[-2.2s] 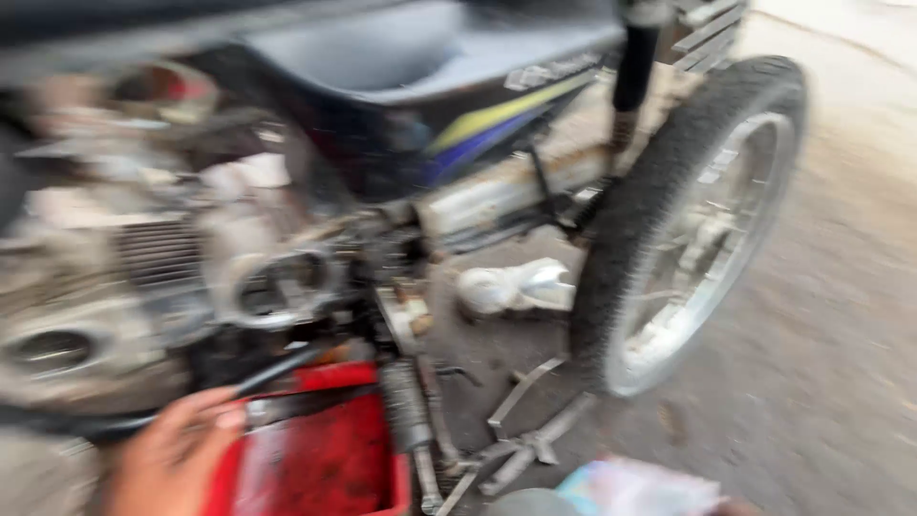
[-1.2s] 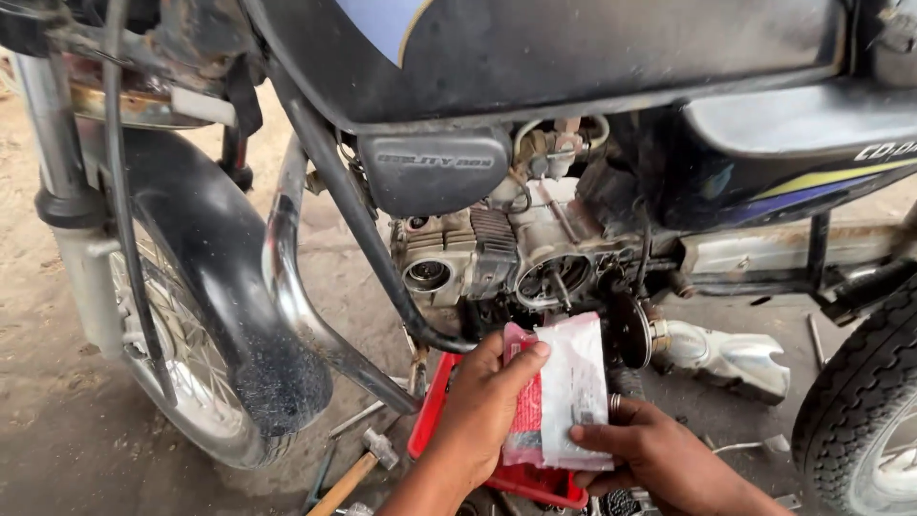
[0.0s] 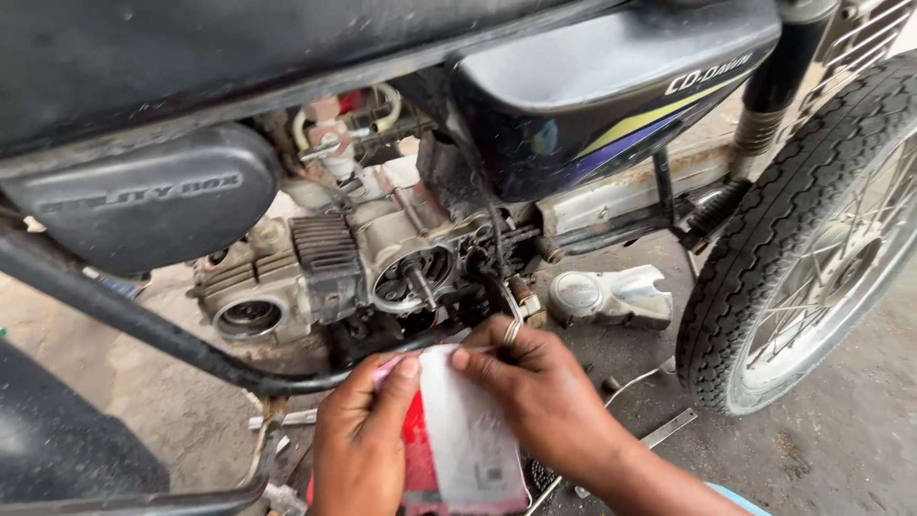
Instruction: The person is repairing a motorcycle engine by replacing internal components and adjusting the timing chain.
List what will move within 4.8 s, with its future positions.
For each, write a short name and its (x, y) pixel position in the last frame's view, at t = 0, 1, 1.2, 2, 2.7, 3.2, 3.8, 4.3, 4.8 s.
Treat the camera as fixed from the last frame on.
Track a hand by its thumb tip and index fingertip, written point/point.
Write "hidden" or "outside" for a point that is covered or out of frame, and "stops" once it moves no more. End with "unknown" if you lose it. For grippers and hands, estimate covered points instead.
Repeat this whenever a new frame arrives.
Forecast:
red and white plastic packet: (456, 430) (409, 461) (385, 463) (367, 394) (423, 355) (336, 325) hidden hidden hidden
clear plastic bag: hidden hidden hidden hidden hidden (500, 298) (455, 356) (406, 386) (399, 364)
metal timing chain: hidden hidden hidden hidden hidden (506, 316) (457, 379) (396, 411) (399, 402)
left hand: (416, 369)/(427, 369) (419, 411)/(432, 433) (364, 349)/(383, 366) (328, 319)/(345, 327) (390, 374)/(408, 361) (328, 381)/(340, 368) (428, 410)/(439, 384) (357, 373)/(392, 384) (368, 376)/(387, 370)
right hand: (460, 358)/(463, 374) (460, 486)/(459, 470) (471, 509)/(480, 505) outside/(448, 495) (457, 313)/(446, 321) (549, 249)/(534, 250) (498, 299)/(479, 308) (400, 404)/(400, 381) (417, 383)/(419, 380)

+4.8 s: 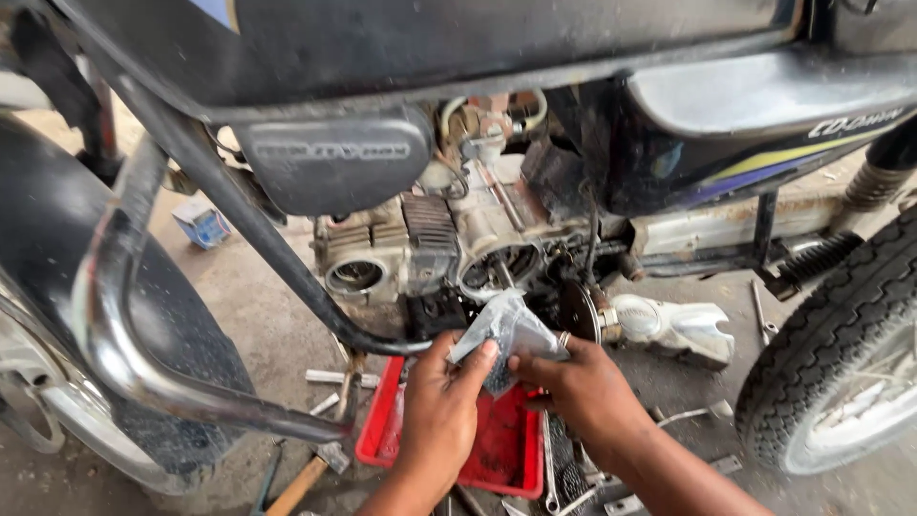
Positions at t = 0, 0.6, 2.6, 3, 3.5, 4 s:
clear plastic bag: (504, 338) (499, 332) (466, 346) (464, 356) (471, 358) (468, 371)
metal timing chain: (500, 373) (492, 344) hidden (451, 364) (466, 358) (485, 328)
left hand: (482, 342)/(494, 342) (469, 306)/(492, 327) (439, 345)/(452, 352) (427, 309)/(454, 322) (441, 307)/(460, 332) (439, 337)/(449, 355)
right hand: (517, 359)/(514, 358) (500, 368)/(499, 376) (512, 360)/(503, 345) (482, 359)/(471, 350) (473, 359)/(471, 348) (518, 311)/(513, 305)

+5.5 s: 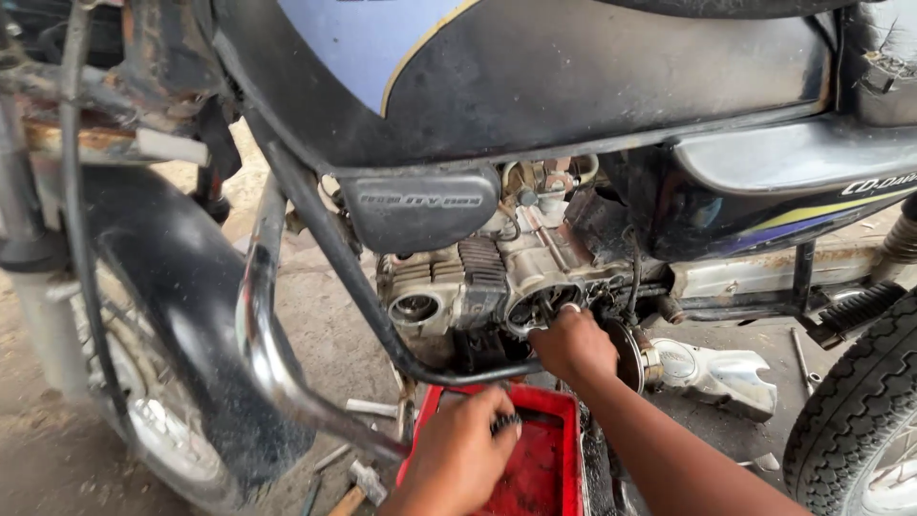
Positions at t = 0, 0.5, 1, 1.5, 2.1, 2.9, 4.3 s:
left hand: (519, 427)/(506, 413) (515, 426)/(507, 413) (508, 412)/(499, 402) (505, 414)/(495, 403) (504, 421)/(495, 409) (483, 449)/(475, 446) (479, 473)/(481, 456)
right hand: (540, 338)/(564, 328) (527, 321)/(533, 331) (529, 322)/(535, 331) (527, 322)/(530, 331) (526, 332)/(535, 345) (440, 362)/(433, 320) (435, 369)/(408, 306)

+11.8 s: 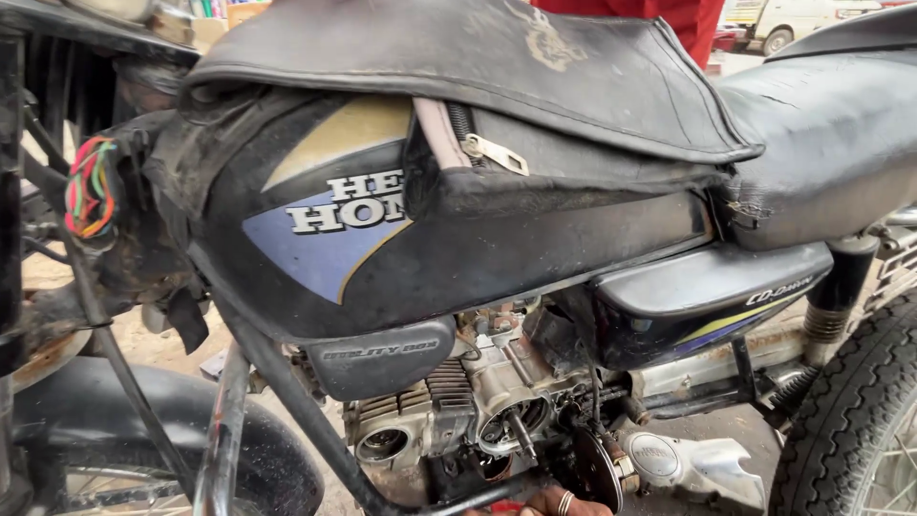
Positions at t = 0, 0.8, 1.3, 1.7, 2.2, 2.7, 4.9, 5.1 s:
metal timing chain: hidden hidden outside outside outside outside (448, 513) outside

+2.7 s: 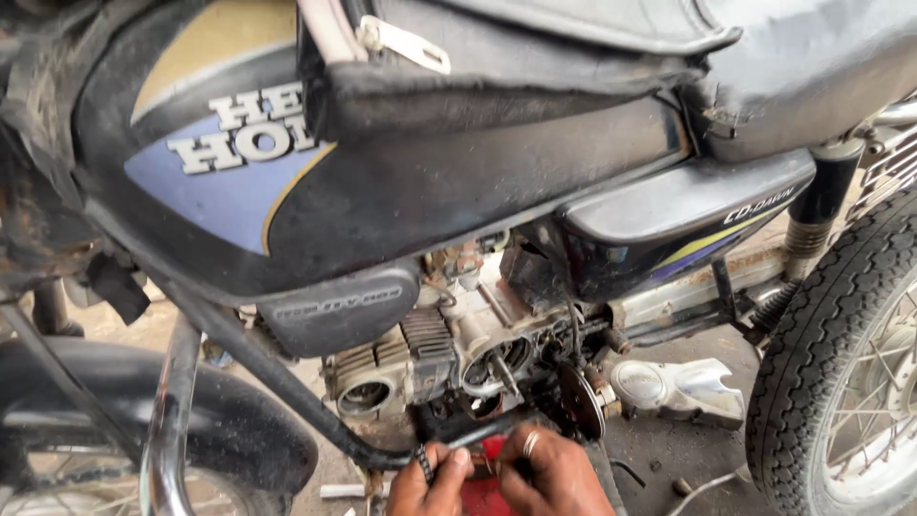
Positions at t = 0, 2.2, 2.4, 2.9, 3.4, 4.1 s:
metal timing chain: (424, 463) (441, 458) (433, 469) (438, 474) (414, 461) (442, 473)
thin copper wire: (484, 462) (503, 455) (488, 469) (490, 483) (524, 387) (504, 453)
left hand: (460, 455)/(465, 465) (473, 459)/(464, 495) (467, 467)/(461, 503) (471, 469)/(464, 506) (445, 451)/(462, 469) (474, 478)/(482, 499)
right hand: (512, 468)/(517, 466) (566, 351)/(535, 350) (512, 442)/(491, 409) (510, 492)/(507, 480) (601, 382)/(612, 395) (538, 449)/(526, 439)

